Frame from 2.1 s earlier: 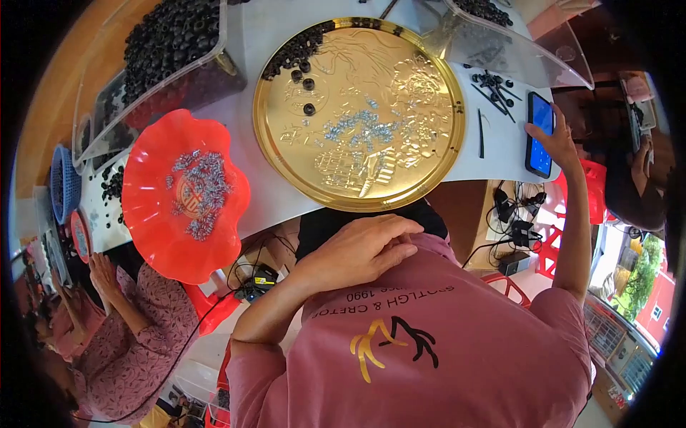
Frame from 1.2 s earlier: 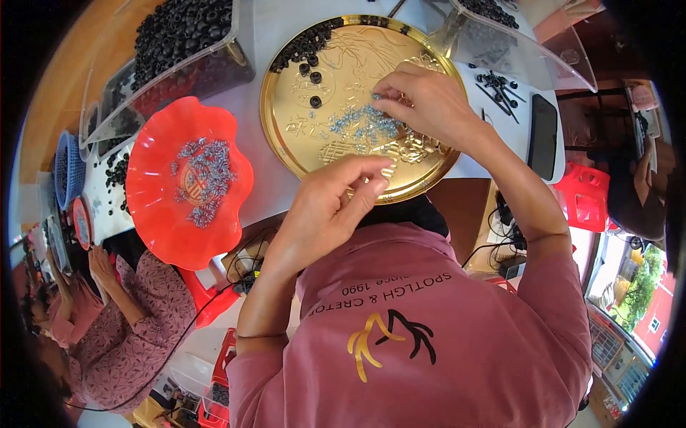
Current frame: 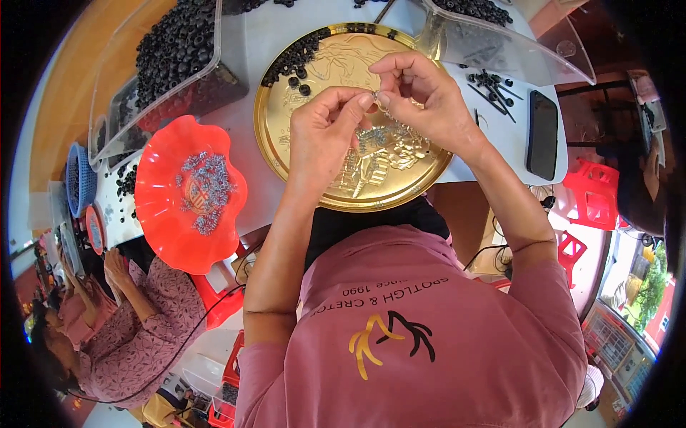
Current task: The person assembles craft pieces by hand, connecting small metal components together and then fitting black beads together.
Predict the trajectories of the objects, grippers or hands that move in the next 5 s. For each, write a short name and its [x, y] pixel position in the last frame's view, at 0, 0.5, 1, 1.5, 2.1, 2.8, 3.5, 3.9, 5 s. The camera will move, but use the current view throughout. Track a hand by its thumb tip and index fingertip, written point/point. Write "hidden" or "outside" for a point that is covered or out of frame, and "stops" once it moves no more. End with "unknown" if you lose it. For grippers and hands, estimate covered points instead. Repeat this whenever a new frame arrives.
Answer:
small silver metal spring cluster: [374, 97] [374, 88] [375, 88] [380, 91] [374, 84] [373, 88] [379, 87] [382, 84] [386, 85]
left hand: [368, 98]/[370, 97] [369, 92]/[369, 93] [371, 98]/[366, 86] [376, 92]/[379, 94] [372, 92]/[370, 86] [365, 96]/[360, 88] [374, 99]/[373, 105] [373, 99]/[366, 88] [362, 85]/[354, 82]
right hand: [382, 97]/[374, 71] [385, 86]/[378, 74] [388, 85]/[377, 80] [387, 87]/[378, 76] [383, 85]/[373, 81] [379, 86]/[380, 62] [389, 84]/[380, 61] [390, 83]/[383, 60] [391, 84]/[384, 56]

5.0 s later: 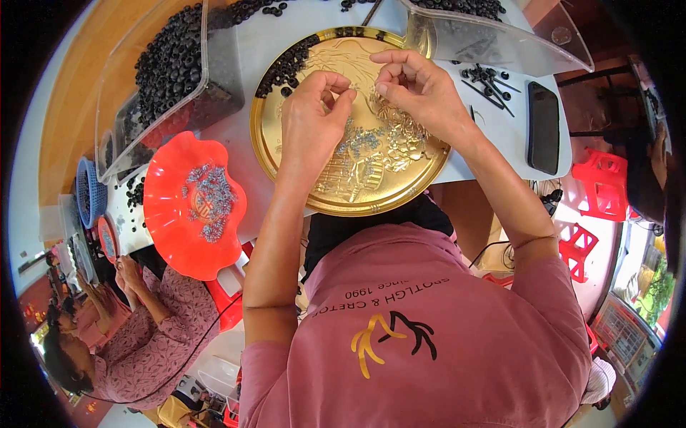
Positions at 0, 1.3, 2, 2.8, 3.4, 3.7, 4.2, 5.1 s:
left hand: [352, 90]/[345, 88] [313, 124]/[309, 117] [336, 120]/[335, 113] [327, 141]/[321, 134] [333, 128]/[333, 119] [339, 141]/[337, 129] [330, 135]/[327, 127] [345, 118]/[344, 111]
right hand: [381, 87]/[373, 59] [357, 109]/[349, 103] [371, 101]/[364, 90] [352, 123]/[348, 115] [361, 121]/[357, 112] [366, 138]/[362, 128] [365, 138]/[359, 131] [370, 106]/[370, 98]

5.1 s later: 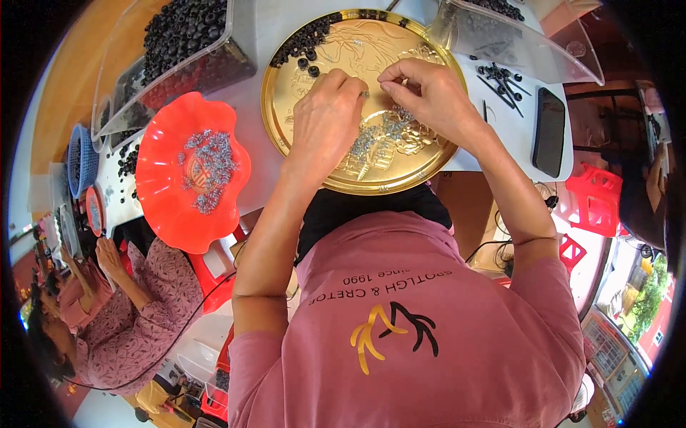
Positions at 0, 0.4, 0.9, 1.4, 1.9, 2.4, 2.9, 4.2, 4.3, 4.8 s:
left hand: [362, 97]/[361, 90] [360, 88]/[360, 79] [363, 83]/[363, 75] [362, 78]/[360, 75] [365, 80]/[365, 71] [369, 85]/[369, 74] [368, 86]/[365, 77] [357, 79]/[354, 80] [355, 78]/[353, 80] [353, 72]/[354, 78]
right hand: [389, 87]/[388, 80] [377, 86]/[375, 84] [378, 80]/[374, 71] [376, 75]/[371, 68] [381, 73]/[370, 71] [388, 72]/[371, 64] [384, 76]/[376, 69] [381, 90]/[374, 63] [382, 89]/[375, 63] [369, 79]/[366, 71]

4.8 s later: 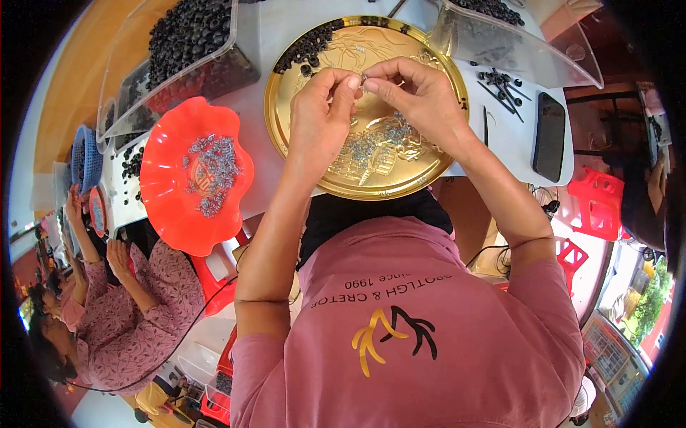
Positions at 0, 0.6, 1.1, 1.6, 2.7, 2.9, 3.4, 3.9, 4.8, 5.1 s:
small silver metal spring cluster: [362, 80] [367, 79] [384, 83] [372, 89] hidden hidden hidden hidden hidden hidden
small silver metal spring cluster: hidden hidden hidden hidden [340, 141] [350, 137] [361, 90] [363, 83] [355, 75] [360, 78]
left hand: [355, 79]/[356, 85] [356, 80]/[359, 74] [317, 79]/[312, 66] [317, 129]/[312, 112] [331, 169]/[334, 153] [339, 143]/[343, 124] [351, 99]/[350, 88] [354, 93]/[355, 80] [358, 83]/[357, 78] [358, 90]/[355, 79]
right hand: [370, 86]/[368, 78] [376, 77]/[370, 83] [385, 81]/[387, 71] [383, 82]/[381, 76] [351, 145]/[350, 135] [356, 138]/[354, 131] [371, 90]/[368, 93] [371, 84]/[367, 83] [373, 71]/[366, 68] [366, 80]/[363, 77]

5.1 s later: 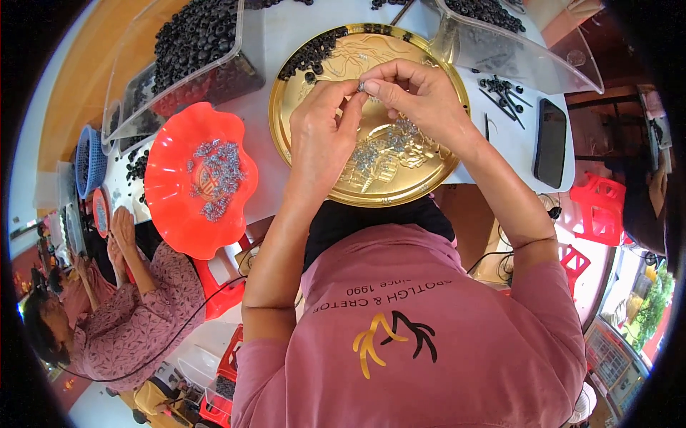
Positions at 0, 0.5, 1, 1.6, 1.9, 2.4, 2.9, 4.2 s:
left hand: [360, 97]/[357, 87] [359, 94]/[359, 88] [363, 95]/[361, 83] [359, 89]/[363, 78] [367, 96]/[369, 83] [366, 96]/[366, 82] [367, 94]/[365, 83] [354, 75]/[353, 83]
right hand: [368, 88]/[365, 85] [375, 88]/[367, 81] [378, 89]/[370, 77] [380, 91]/[376, 74] [381, 96]/[373, 74] [381, 87]/[376, 66] [380, 87]/[371, 88] [384, 79]/[379, 63]

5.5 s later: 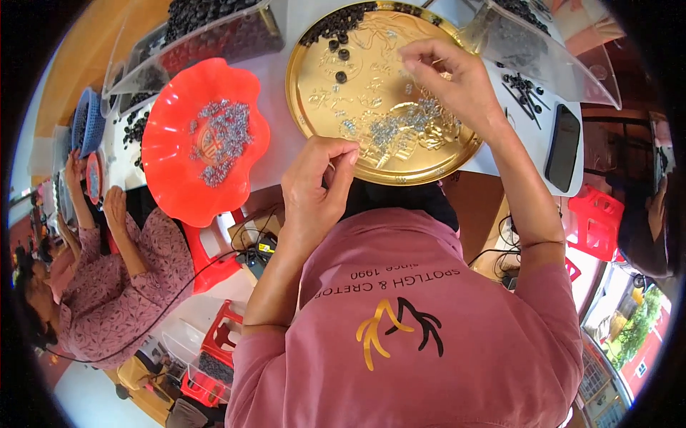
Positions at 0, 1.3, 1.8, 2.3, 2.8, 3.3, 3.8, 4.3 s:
small silver metal spring cluster: hidden [397, 66] [401, 45] [400, 34] [398, 35] [380, 32] [391, 28] [395, 29]
left hand: [351, 154]/[350, 146] [391, 71]/[385, 65] [396, 46]/[399, 35] [398, 44]/[397, 48] [389, 37]/[391, 45] [372, 32]/[374, 36] [384, 30]/[381, 24] [391, 37]/[383, 30]
right hand: [410, 68]/[404, 58] [406, 68]/[394, 48] [416, 41]/[406, 25] [415, 36]/[403, 23] [413, 43]/[406, 23] [417, 39]/[408, 20] [410, 37]/[398, 22] [409, 33]/[393, 28]

